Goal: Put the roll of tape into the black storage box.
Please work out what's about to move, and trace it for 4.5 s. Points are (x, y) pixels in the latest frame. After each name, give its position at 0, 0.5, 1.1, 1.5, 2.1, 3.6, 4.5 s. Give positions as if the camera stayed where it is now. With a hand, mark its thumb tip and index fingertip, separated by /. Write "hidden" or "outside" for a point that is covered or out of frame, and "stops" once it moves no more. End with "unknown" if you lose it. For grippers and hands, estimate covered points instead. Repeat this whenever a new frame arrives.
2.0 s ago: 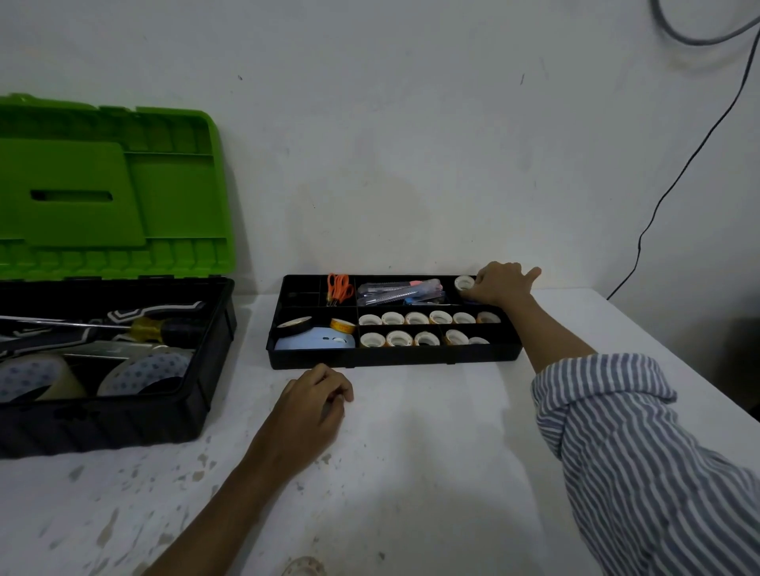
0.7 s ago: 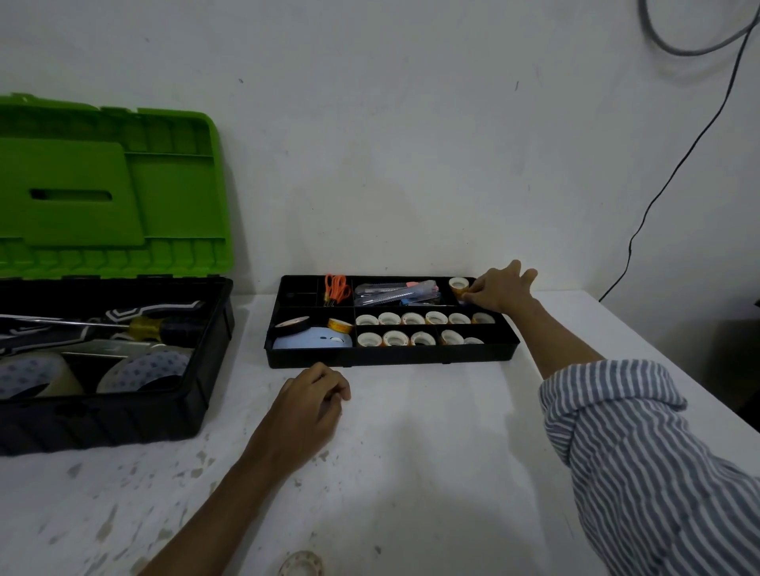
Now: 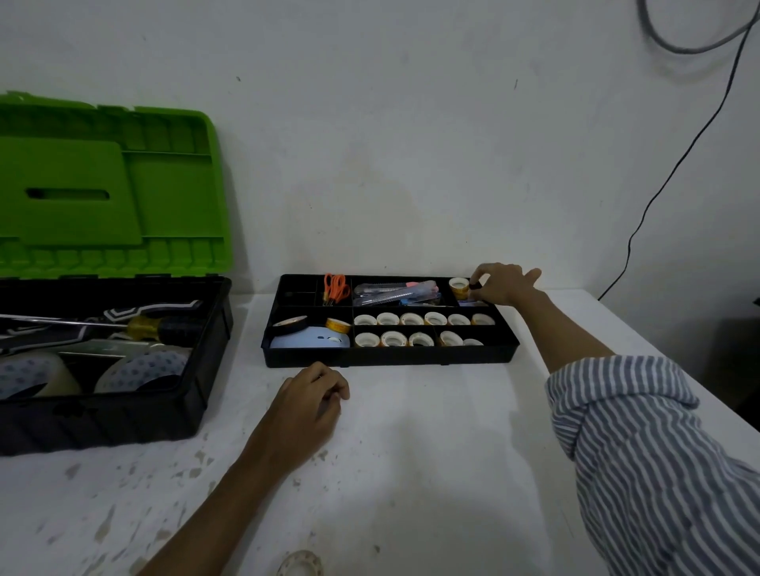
right hand: (472, 295)/(473, 287) (468, 282)/(477, 295) (459, 285)/(458, 286) (484, 279)/(471, 277) (487, 290)/(471, 289) (480, 283)/(471, 285) (505, 290)/(495, 282)

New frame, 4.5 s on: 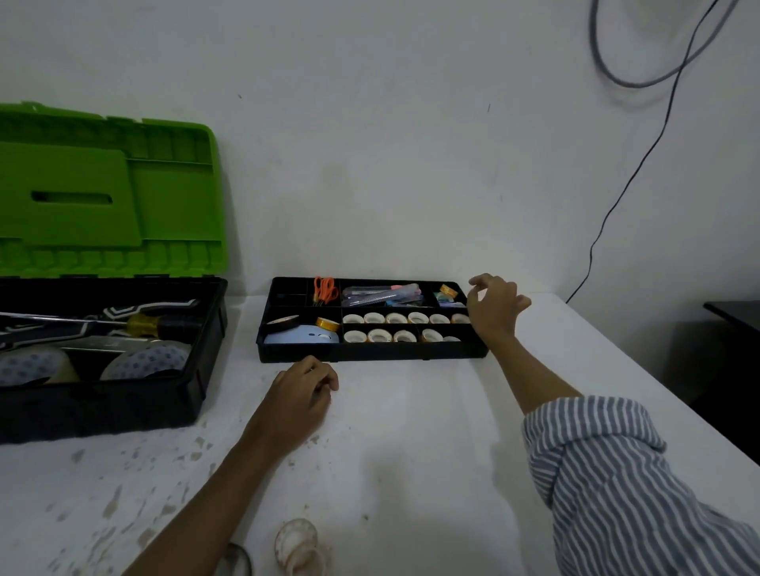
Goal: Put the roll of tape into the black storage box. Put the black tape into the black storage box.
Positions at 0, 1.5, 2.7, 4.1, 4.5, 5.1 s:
black tape roll: (234, 562) (266, 401) (290, 301) (283, 304) (283, 304) hidden
small yellowish tape roll: (308, 563) (308, 563) (308, 563) (314, 322) (296, 286) (283, 297)
left hand: (323, 382)/(334, 387) (258, 438)/(265, 392) (284, 289)/(293, 285) (251, 411)/(275, 405) stops
right hand: (481, 291)/(473, 284) (427, 406)/(417, 399) (415, 400)/(416, 398) (320, 324)/(325, 320) (300, 277)/(302, 276) (282, 291)/(286, 299)

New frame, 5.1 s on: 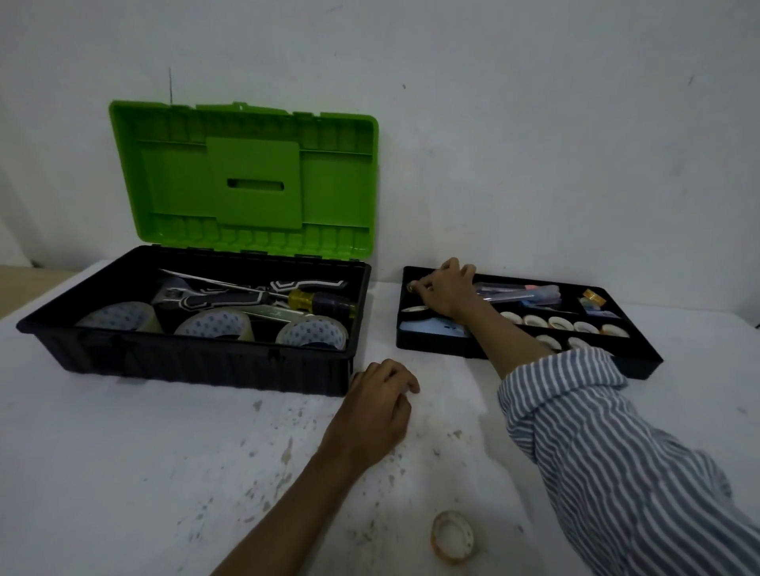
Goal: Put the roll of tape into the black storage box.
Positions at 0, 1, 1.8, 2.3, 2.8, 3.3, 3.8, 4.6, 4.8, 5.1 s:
small yellowish tape roll: (452, 537) (460, 540) (427, 277) (419, 286) stops
small yellowish tape roll: outside outside outside outside outside outside (491, 472) (462, 311) stops
left hand: (397, 393)/(416, 391) (395, 407)/(414, 395) (395, 390)/(413, 389) (394, 392)/(410, 391) (389, 398)/(408, 392) (385, 415)/(408, 394) (387, 413)/(408, 401) stops
right hand: (415, 281)/(415, 289) (450, 519)/(438, 505) (438, 269)/(437, 271) (440, 272)/(434, 273) (474, 376)/(468, 376) outside (506, 456)/(495, 458) (474, 291)/(479, 295) (457, 299)/(461, 305) (466, 304)/(461, 305)

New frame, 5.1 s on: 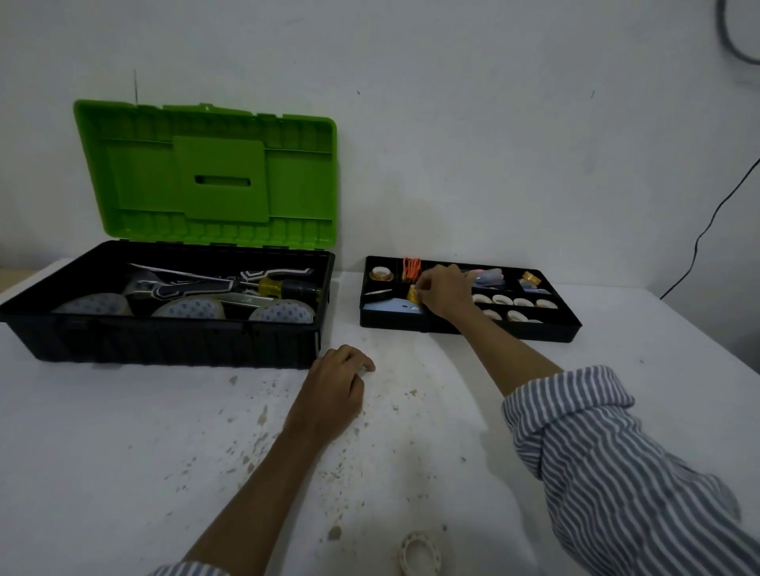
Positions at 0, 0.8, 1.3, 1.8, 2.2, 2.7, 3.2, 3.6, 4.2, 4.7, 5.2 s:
small yellowish tape roll: (414, 292) (399, 282) (389, 275) (380, 272) (380, 272) (380, 272) (380, 272) (380, 272) hidden hidden hidden
small yellowish tape roll: (419, 555) (419, 555) (419, 555) (419, 555) (419, 555) (406, 394) (389, 266) (386, 276) (382, 273) (383, 275) (378, 271)
right hand: (420, 286)/(417, 287) (399, 272)/(397, 273) (395, 274)/(386, 269) (419, 366)/(414, 368) (418, 514)/(402, 499) (410, 383)/(403, 377) (401, 259)/(400, 260) (395, 256)/(394, 264) (380, 273)/(399, 268) (376, 250)/(401, 266) (380, 261)/(383, 279)

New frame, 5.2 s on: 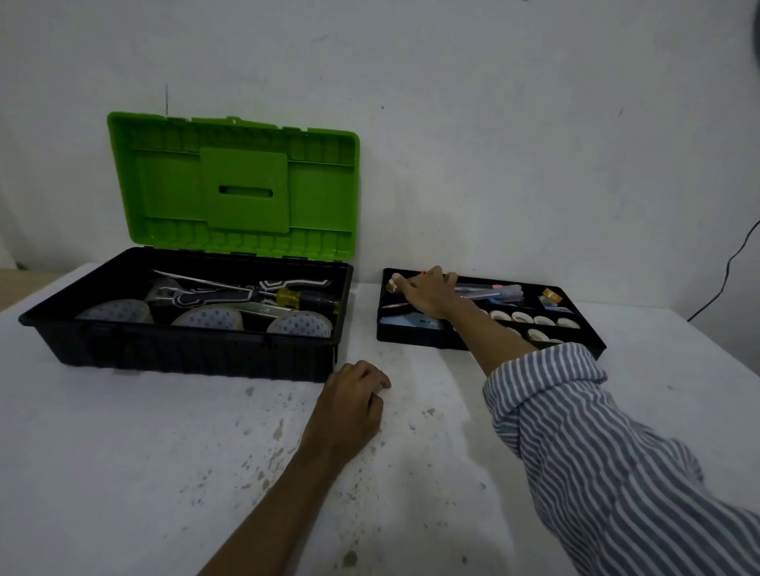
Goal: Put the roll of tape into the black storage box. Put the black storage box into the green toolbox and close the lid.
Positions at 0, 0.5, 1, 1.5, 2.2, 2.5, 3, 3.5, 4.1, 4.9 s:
small yellowish tape roll: (395, 284) (86, 227) stops
black compartment storage tray: (486, 312) (486, 312) (481, 316) (480, 315) (494, 274) (455, 265) (278, 258) (200, 274) (201, 278) (207, 286)
left hand: (370, 394)/(386, 387) (372, 390)/(386, 386) (394, 318)/(377, 301) (378, 321)/(381, 316) (357, 272)/(366, 271) (300, 251)/(316, 248) (113, 252)/(142, 242) (29, 277)/(66, 267) (29, 283)/(67, 271) (58, 286)/(68, 282)
right hand: (398, 275)/(401, 293) (464, 282)/(463, 282) (584, 334)/(604, 336) (595, 343)/(594, 350) (659, 302)/(650, 326) (624, 304)/(614, 329) (425, 293)/(417, 317) (334, 297)/(331, 320) (337, 301)/(337, 318) (333, 307)/(349, 312)

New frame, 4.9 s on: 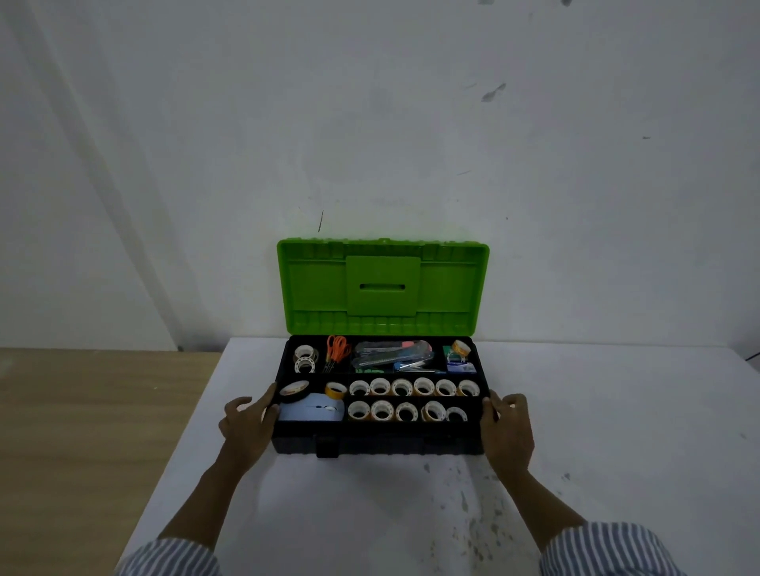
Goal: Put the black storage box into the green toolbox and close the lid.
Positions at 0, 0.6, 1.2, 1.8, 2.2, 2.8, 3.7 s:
green toolbox lid: (382, 286) (381, 287) (382, 287) (381, 287) (381, 287) (381, 287) (383, 360)
left hand: (279, 402)/(270, 389) (318, 289)/(311, 248) (325, 281)/(323, 235) (281, 367)/(279, 375) (276, 371)/(275, 387) (287, 328)/(280, 298) (347, 379)/(330, 365)
right hand: (488, 401)/(495, 400) (469, 271)/(476, 243) (484, 322)/(489, 308) (484, 361)/(485, 377) (480, 359)/(486, 371) (485, 302)/(495, 269) (449, 372)/(462, 367)

